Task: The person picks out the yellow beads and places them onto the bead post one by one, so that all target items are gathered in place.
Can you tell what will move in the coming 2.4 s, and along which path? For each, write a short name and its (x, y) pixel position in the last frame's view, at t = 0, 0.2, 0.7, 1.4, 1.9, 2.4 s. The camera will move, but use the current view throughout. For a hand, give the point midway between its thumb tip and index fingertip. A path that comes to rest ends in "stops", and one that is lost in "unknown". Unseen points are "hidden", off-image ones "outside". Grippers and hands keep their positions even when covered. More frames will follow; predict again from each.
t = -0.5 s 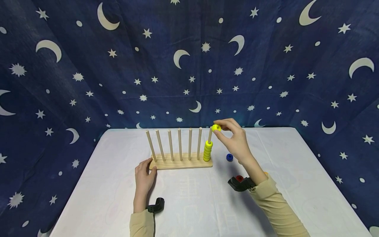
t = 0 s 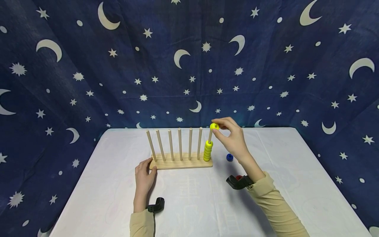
yellow bead: (214, 126) (214, 126) (212, 126) (212, 128) (211, 130) (209, 140)

